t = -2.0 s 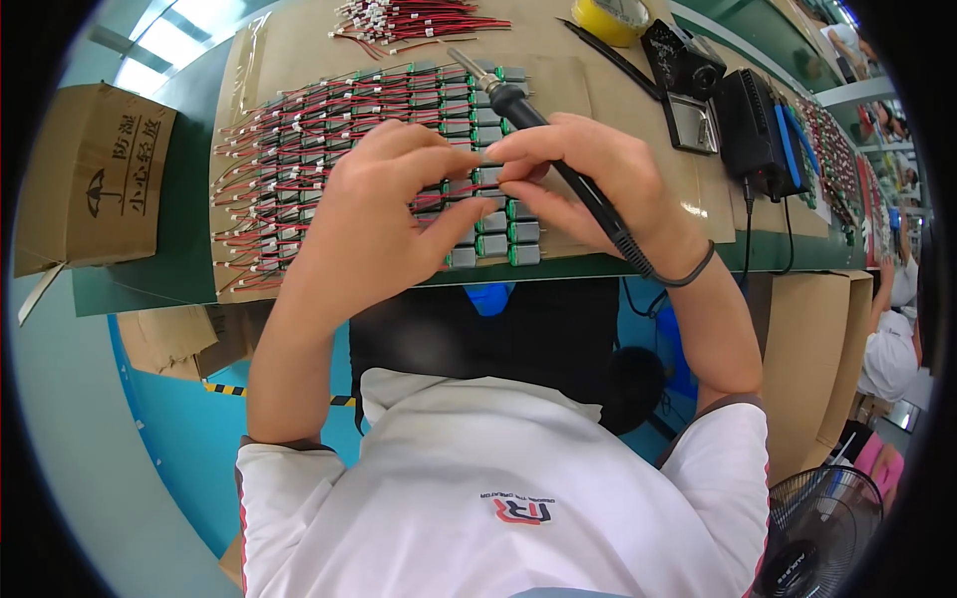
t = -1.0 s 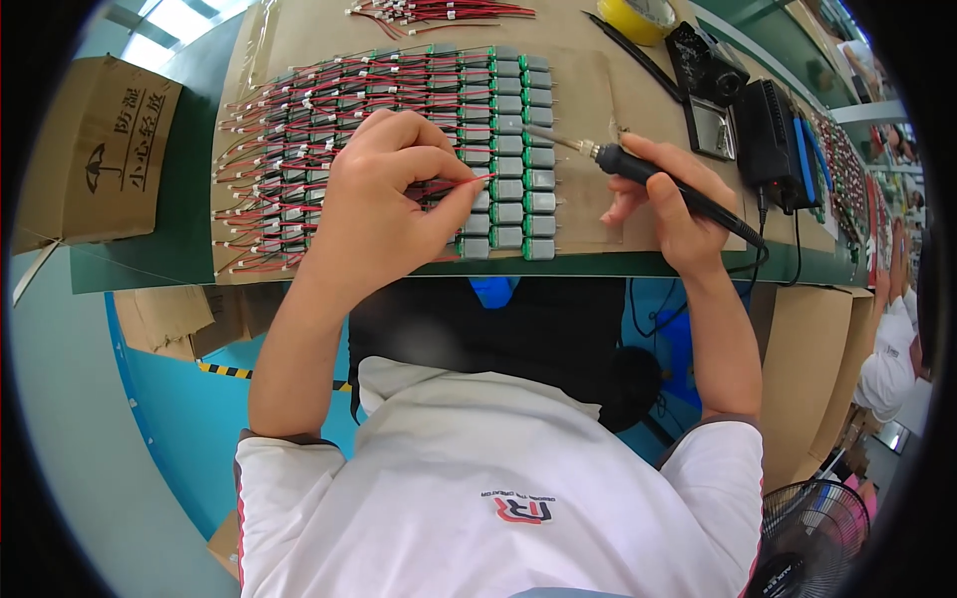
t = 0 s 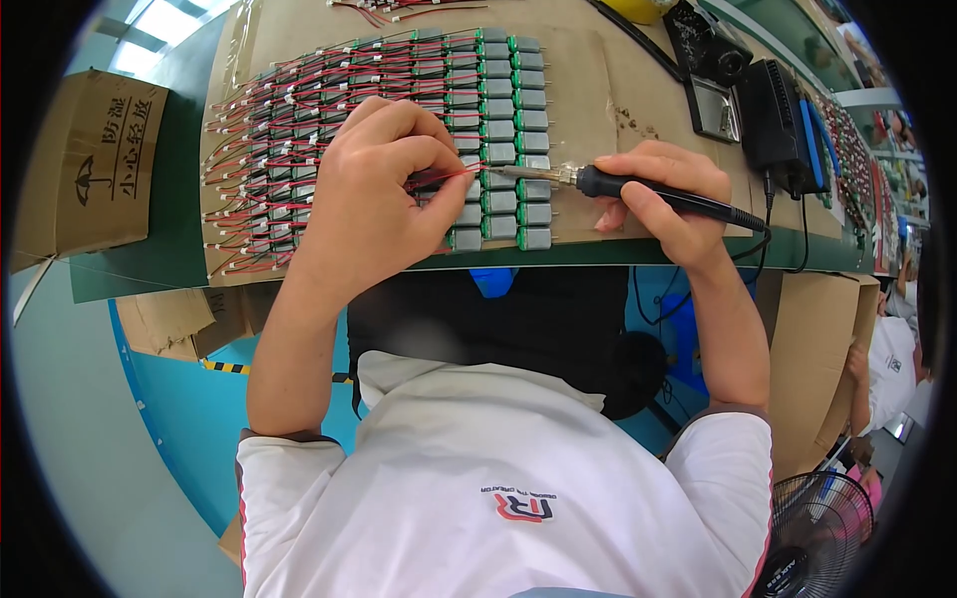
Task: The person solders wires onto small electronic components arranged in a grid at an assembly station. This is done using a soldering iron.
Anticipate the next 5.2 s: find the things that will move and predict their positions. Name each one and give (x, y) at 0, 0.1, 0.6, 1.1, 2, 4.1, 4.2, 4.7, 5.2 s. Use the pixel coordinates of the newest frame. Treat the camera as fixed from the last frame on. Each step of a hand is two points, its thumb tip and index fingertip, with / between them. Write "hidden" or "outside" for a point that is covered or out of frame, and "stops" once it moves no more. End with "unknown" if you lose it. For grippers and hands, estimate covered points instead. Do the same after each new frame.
black soldering iron: (622, 187) (622, 187) (620, 188) (619, 190) (536, 152) (624, 207) stops
right hand: (625, 187)/(599, 161) (625, 187)/(599, 162) (625, 191)/(598, 163) (625, 193)/(598, 165) (507, 176)/(490, 143) (627, 215)/(603, 181) stops

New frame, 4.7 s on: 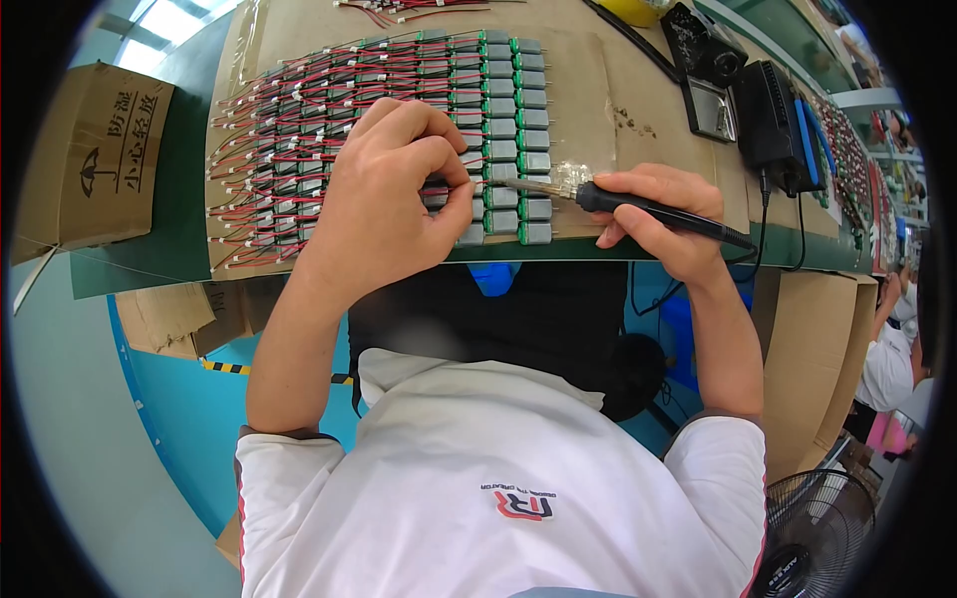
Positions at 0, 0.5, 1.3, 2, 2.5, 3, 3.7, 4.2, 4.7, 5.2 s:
black soldering iron: (618, 203) (621, 205) outside (520, 1) (617, 97) (564, 172) (626, 206) (619, 212) stops
red and black wire with white connector: (435, 181) (435, 181) hidden hidden (426, 142) (426, 142) hidden hidden hidden hidden
red and black wire with white connector: hidden hidden hidden outside (514, 112) (467, 211) (438, 202) stops
left hand: (455, 185)/(446, 186) (453, 184)/(444, 185) (460, 187)/(453, 184) (457, 186)/(452, 182) (452, 138)/(442, 78) (487, 215)/(487, 205) (462, 196)/(458, 193) stops
right hand: (619, 213)/(595, 177) (623, 215)/(600, 179) (508, 0)/outside (499, 2)/outside (577, 119)/(567, 81) (539, 197)/(530, 162) (634, 208)/(612, 178) (626, 216)/(603, 186) stops

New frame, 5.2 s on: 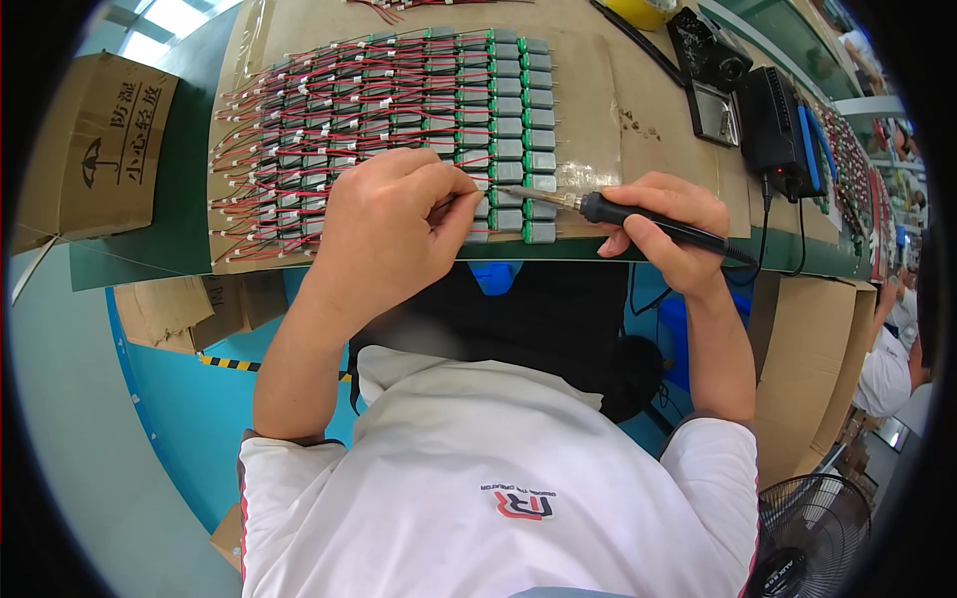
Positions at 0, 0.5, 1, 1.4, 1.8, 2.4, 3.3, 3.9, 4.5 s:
black soldering iron: (622, 215) (634, 211) (632, 208) (631, 206) (630, 207) (627, 219) (623, 223) (649, 197) (547, 1)
left hand: (467, 193)/(464, 190) (466, 193)/(463, 190) (465, 192)/(463, 190) (468, 200)/(466, 185) (460, 227)/(455, 213) (461, 209)/(450, 204) stops
right hand: (628, 221)/(606, 191) (643, 214)/(621, 186) (640, 211)/(617, 183) (639, 210)/(617, 180) (641, 211)/(616, 181) (636, 221)/(612, 193) (630, 227)/(607, 197) (656, 202)/(632, 170) outside

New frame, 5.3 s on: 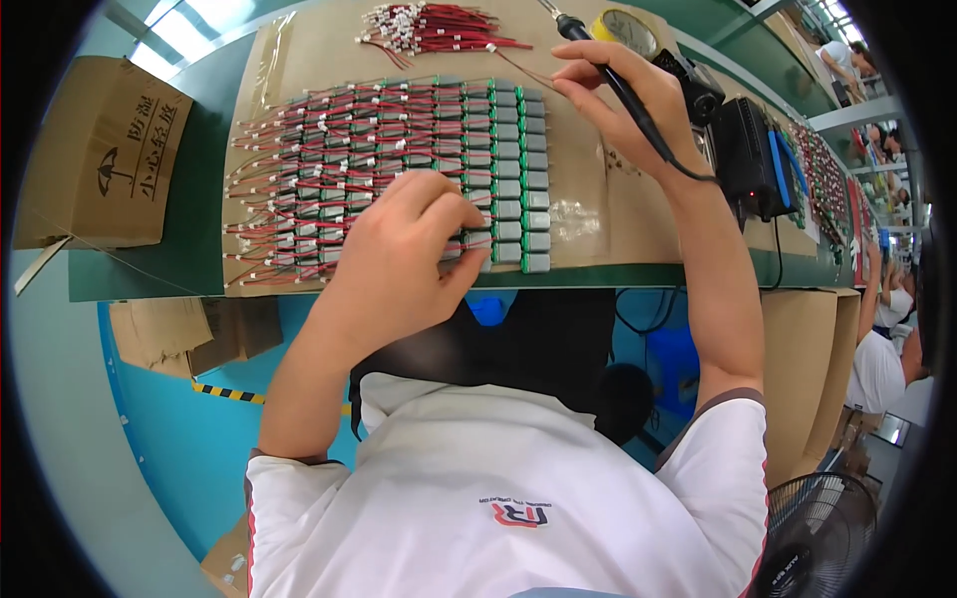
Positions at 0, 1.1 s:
black soldering iron: (613, 81) (568, 189)
red and black wire with white connector: (525, 70) (463, 236)
right hand: (567, 84)/(558, 52) (530, 221)/(529, 192)

